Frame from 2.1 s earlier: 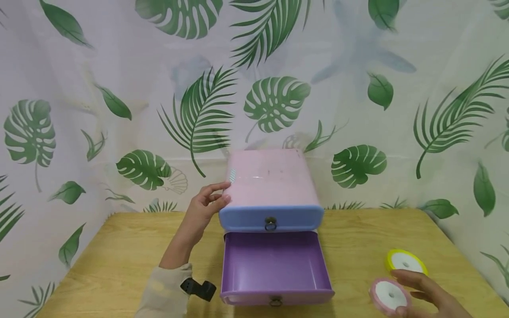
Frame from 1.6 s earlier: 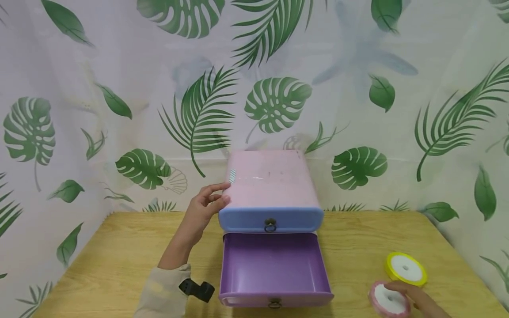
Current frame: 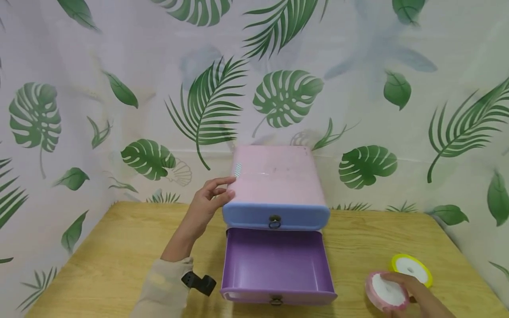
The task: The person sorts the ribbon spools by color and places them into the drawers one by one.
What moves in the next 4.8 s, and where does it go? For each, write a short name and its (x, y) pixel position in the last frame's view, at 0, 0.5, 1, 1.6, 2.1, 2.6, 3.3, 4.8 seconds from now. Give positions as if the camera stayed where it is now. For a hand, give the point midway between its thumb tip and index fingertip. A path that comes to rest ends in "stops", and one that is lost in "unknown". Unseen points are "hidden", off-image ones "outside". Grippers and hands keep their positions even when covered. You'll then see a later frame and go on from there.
pink ribbon spool: (387, 291) (375, 267) (350, 257) (324, 257) (300, 259) (288, 267) (291, 275) (291, 275)
right hand: (379, 279) (369, 260) (347, 253) (324, 255) (302, 257) (293, 257) (301, 254) (294, 299)

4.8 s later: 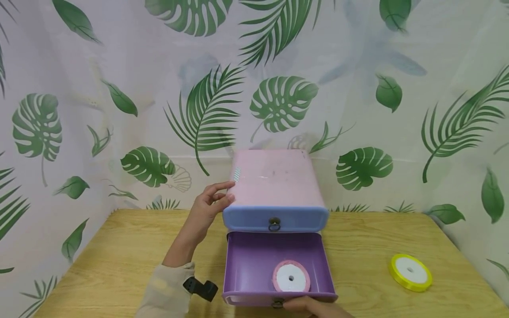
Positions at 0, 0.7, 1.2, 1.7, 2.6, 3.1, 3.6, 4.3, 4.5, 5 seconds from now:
purple drawer with ring pull: (278, 269) (278, 269) (278, 269) (278, 268) (276, 258) (275, 249) (275, 242) stops

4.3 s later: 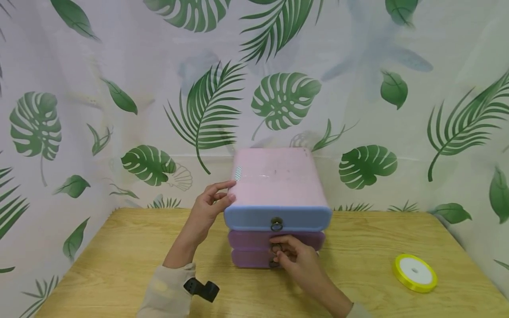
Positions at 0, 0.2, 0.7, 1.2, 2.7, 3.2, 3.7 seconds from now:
right hand: (279, 240) (279, 241) (281, 244) (290, 252) (279, 259) (274, 258) (275, 261)

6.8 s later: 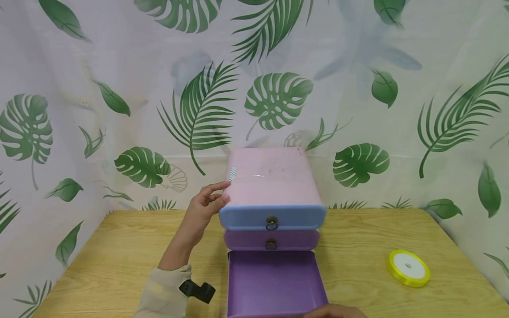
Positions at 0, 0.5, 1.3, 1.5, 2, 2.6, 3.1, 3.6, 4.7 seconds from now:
yellow ribbon spool: (409, 268) (409, 268) (409, 268) (409, 268) (409, 266) (408, 267) (404, 267) (388, 260) (312, 285)
right hand: (319, 302) (372, 252) (409, 237) (405, 241) (400, 250) (398, 254) (394, 253) (379, 250) (312, 274)

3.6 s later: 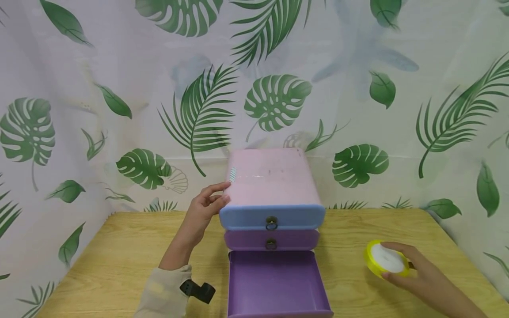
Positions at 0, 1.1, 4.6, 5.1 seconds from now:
yellow ribbon spool: (387, 260) (310, 284) (254, 281) (254, 281)
right hand: (379, 250) (312, 274) unknown

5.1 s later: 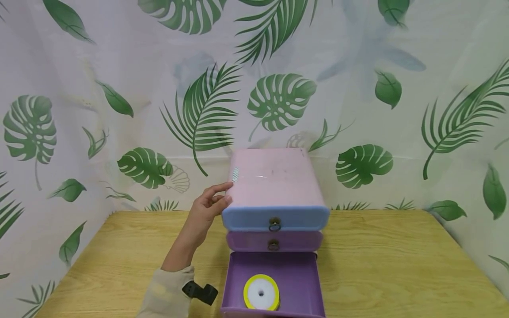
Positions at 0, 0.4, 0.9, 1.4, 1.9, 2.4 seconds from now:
purple drawer with ring pull: (274, 283) (275, 280) (275, 277) (275, 270) (275, 266) (273, 262)

